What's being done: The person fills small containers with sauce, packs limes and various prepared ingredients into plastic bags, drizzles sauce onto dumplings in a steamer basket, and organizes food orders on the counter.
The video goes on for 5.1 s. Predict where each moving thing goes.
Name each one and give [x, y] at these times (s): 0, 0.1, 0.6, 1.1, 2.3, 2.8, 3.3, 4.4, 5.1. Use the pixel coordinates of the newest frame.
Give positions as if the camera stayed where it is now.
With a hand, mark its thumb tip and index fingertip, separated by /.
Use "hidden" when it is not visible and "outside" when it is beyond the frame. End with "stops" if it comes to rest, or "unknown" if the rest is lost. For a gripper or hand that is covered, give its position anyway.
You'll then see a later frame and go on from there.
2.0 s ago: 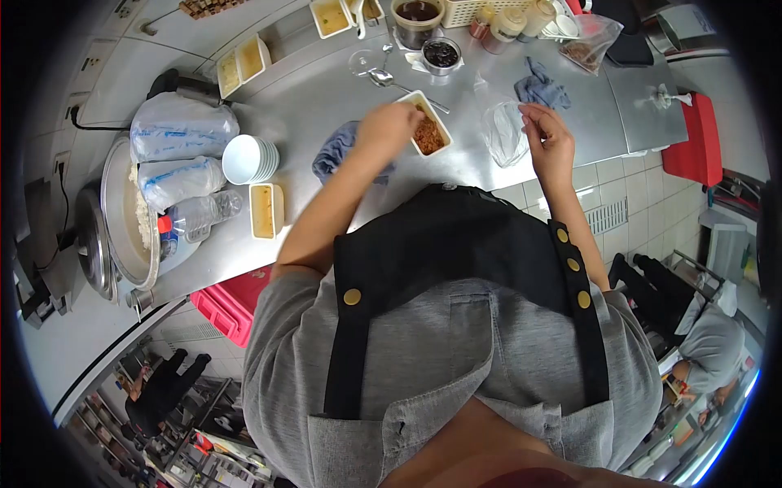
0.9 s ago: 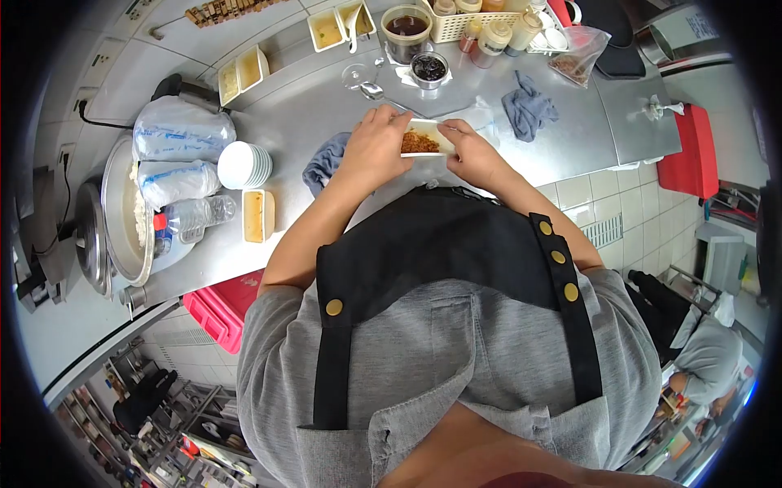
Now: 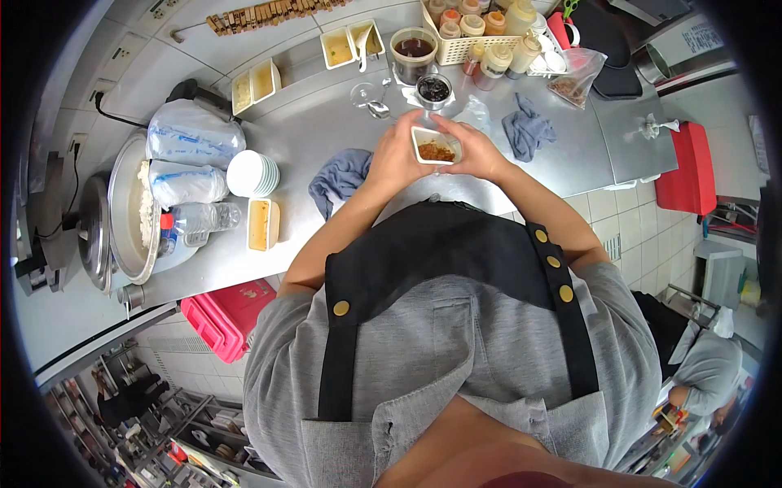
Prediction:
white rectangular container with brown bits: [436, 146] [430, 132] [384, 126] [350, 116] [335, 111] [286, 120] [221, 228] [251, 225] [251, 225]
clear plastic bag: [473, 116] [484, 123] [408, 166] [391, 160] [361, 152] [364, 142] [394, 114] [567, 75] [564, 74]
left hand: [435, 166]/[422, 116] [437, 156]/[408, 107] [387, 157]/[379, 104] [352, 139]/[358, 87] [330, 141]/[344, 83] [282, 153]/[257, 100] [243, 237]/[216, 237] [219, 222]/[203, 237] [267, 83]/[260, 89]
right hand: [443, 172]/[434, 113] [438, 164]/[439, 107] [421, 156]/[411, 153] [391, 137]/[376, 133] [372, 141]/[353, 140] [371, 139]/[351, 133] [425, 105]/[414, 97] [576, 69]/[586, 50] [519, 131]/[531, 110]

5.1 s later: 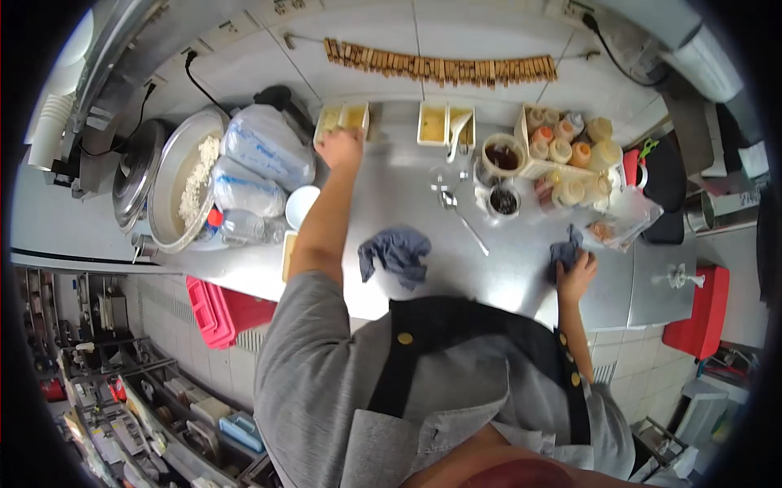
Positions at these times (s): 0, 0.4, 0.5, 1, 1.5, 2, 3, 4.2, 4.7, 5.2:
white rectangular container with yellow residue: [354, 118] [357, 112] [364, 112] [431, 256] [378, 326] [333, 379] [329, 423] [301, 404] [299, 410] [376, 344]
left hand: [359, 133]/[350, 135] [363, 132]/[357, 132] [363, 134]/[359, 131] [388, 277]/[393, 270] [369, 352]/[361, 326] [360, 402]/[357, 395] [349, 433]/[339, 430] [301, 415]/[300, 406] [297, 415]/[294, 410] [380, 380]/[385, 376]
right hand: [563, 265]/[580, 251] [555, 262]/[561, 251] [534, 248]/[539, 237] [454, 240]/[418, 255] [393, 330]/[377, 313] [347, 388]/[333, 368] [330, 434]/[324, 422] [393, 393]/[400, 382] [418, 384]/[421, 373] [439, 376]/[437, 361]

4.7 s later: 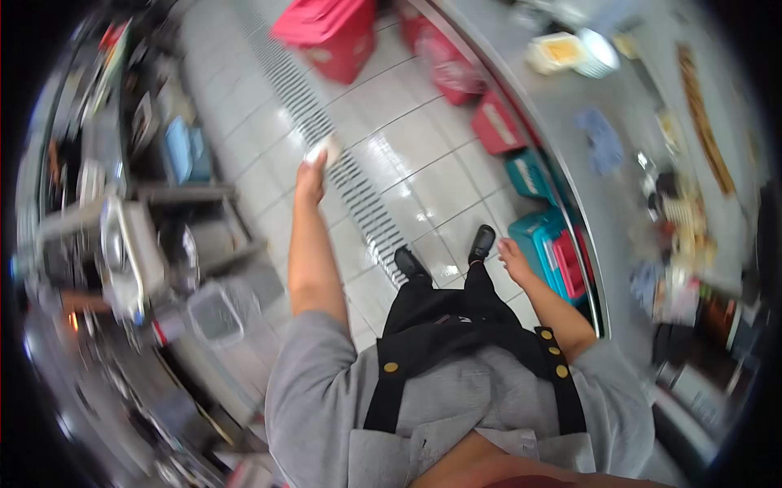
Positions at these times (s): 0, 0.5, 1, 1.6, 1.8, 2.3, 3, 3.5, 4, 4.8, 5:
white rectangular container with yellow residue: [324, 151] [582, 167] [642, 190] stops
white round plate: hidden [635, 372] [635, 372] [635, 372] [635, 372] [635, 371] [637, 367] [667, 343] [672, 337] stops
bamboo steamer with dumplings: hidden [636, 378] [636, 378] [636, 378] [636, 378] [637, 376] [638, 367] [668, 341] [672, 334] stops
sauce squeeze bottle: [675, 242] [675, 242] [675, 242] [675, 242] [675, 242] [675, 242] [684, 259] [703, 317] [712, 317] [720, 342] [721, 345]
left hand: [324, 152]/[323, 145] [569, 192]/[572, 193] [632, 207]/[637, 205] [648, 197]/[648, 194] [645, 158]/[644, 155] [666, 187]/[662, 179] [681, 266]/[688, 248] [693, 307]/[708, 310] [699, 302]/[707, 318] [705, 333]/[706, 345] [703, 333]/[704, 344]
right hand: [497, 244]/[497, 239] [591, 244]/[599, 231] [644, 293]/[647, 290] [618, 365]/[617, 365] [615, 372]/[612, 372] [620, 379]/[617, 377] [623, 378]/[621, 383] [655, 360]/[655, 360] [662, 354]/[662, 354] stops

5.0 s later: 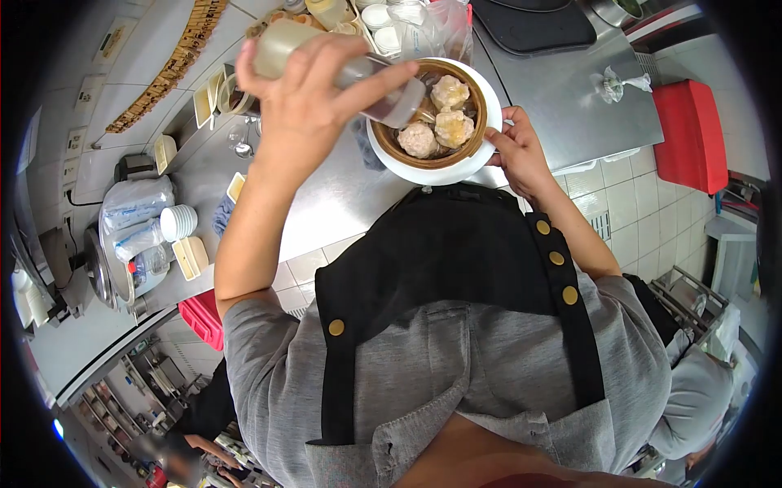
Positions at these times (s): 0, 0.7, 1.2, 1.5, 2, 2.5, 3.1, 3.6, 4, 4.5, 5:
white round plate: [435, 123] [435, 117] [438, 116] [436, 118] [450, 110] [452, 115] [455, 104] [460, 105] [465, 102] [474, 89] [454, 113]
bamboo steamer with dumplings: [429, 115] [437, 114] [444, 114] [447, 112] [457, 106] [445, 103] [454, 97] [463, 95] [428, 16] [470, 77] [444, 114]
sauce squeeze bottle: [340, 71] [321, 78] [279, 130] [293, 140] stops
left hand: [376, 95]/[411, 77] [346, 101]/[329, 52] [303, 132]/[272, 116] [313, 138]/[283, 129] [317, 137]/[264, 140] [443, 162]/[395, 65] [453, 152]/[388, 52] [442, 64]/[440, 50] outside [441, 48]/[436, 40] [491, 52]/[476, 42]
right hand: [485, 126]/[491, 116] [493, 125]/[497, 114] [498, 128]/[502, 116] [498, 127]/[500, 114] [506, 123]/[509, 110] [494, 119]/[499, 112] [501, 115]/[506, 107] [509, 108]/[512, 97] [509, 107]/[512, 99] [519, 95]/[520, 91] [497, 109]/[498, 102]

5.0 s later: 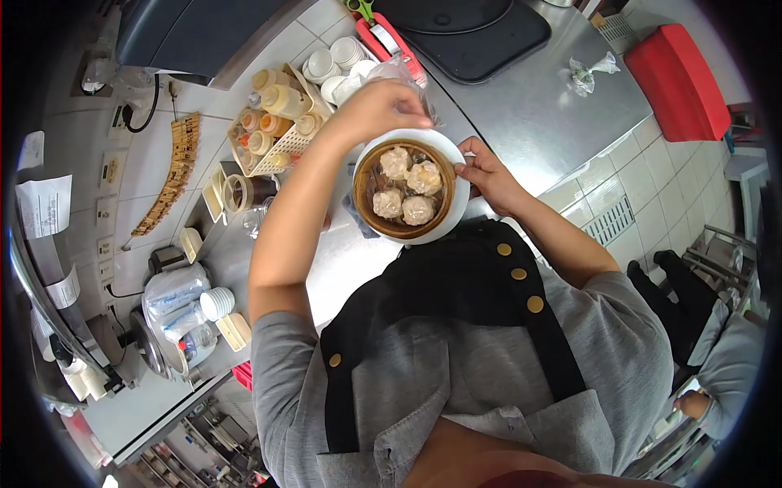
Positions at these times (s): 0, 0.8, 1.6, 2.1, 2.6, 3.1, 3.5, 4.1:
white round plate: [413, 185] [459, 116] outside stops
bamboo steamer with dumplings: [404, 188] [463, 110] outside stops
white paper order ticket: [44, 206] [44, 206] [44, 206] [44, 206] [46, 200] [360, 167] [455, 197] [470, 184]
left hand: [425, 117]/[412, 109] [344, 122]/[342, 117] [351, 193]/[332, 172] [261, 179]/[253, 181] [67, 233]/[61, 210] [352, 197]/[344, 161] [423, 222]/[413, 208] [412, 205]/[408, 181]
right hand: [455, 165]/[455, 157] [508, 109]/[508, 103] outside outside [365, 33]/outside [420, 254]/[387, 234] [457, 206]/[442, 190] [469, 200]/[467, 171]

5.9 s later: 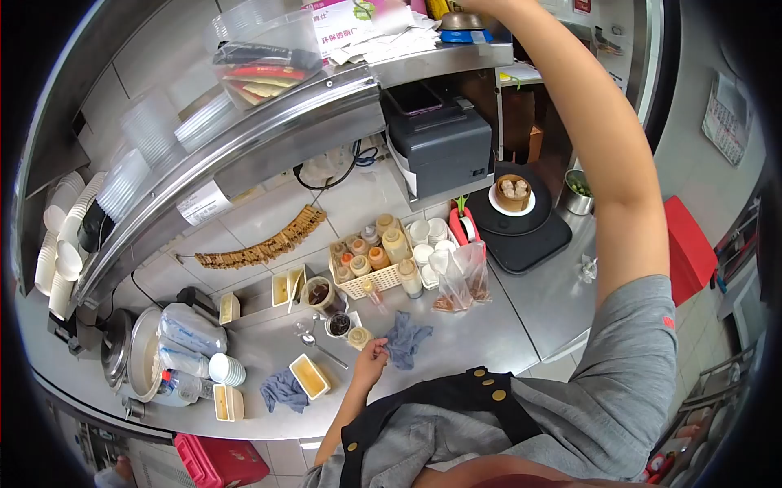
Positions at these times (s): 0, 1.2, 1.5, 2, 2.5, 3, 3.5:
white rectangular container with yellow residue: [309, 377] [309, 377] [309, 377] [309, 377] [306, 375] [285, 372] [285, 372]
white paper order ticket: [203, 203] [321, 160] hidden hidden hidden hidden hidden
clear plastic bag: hidden hidden hidden hidden hidden [166, 351] [146, 348]

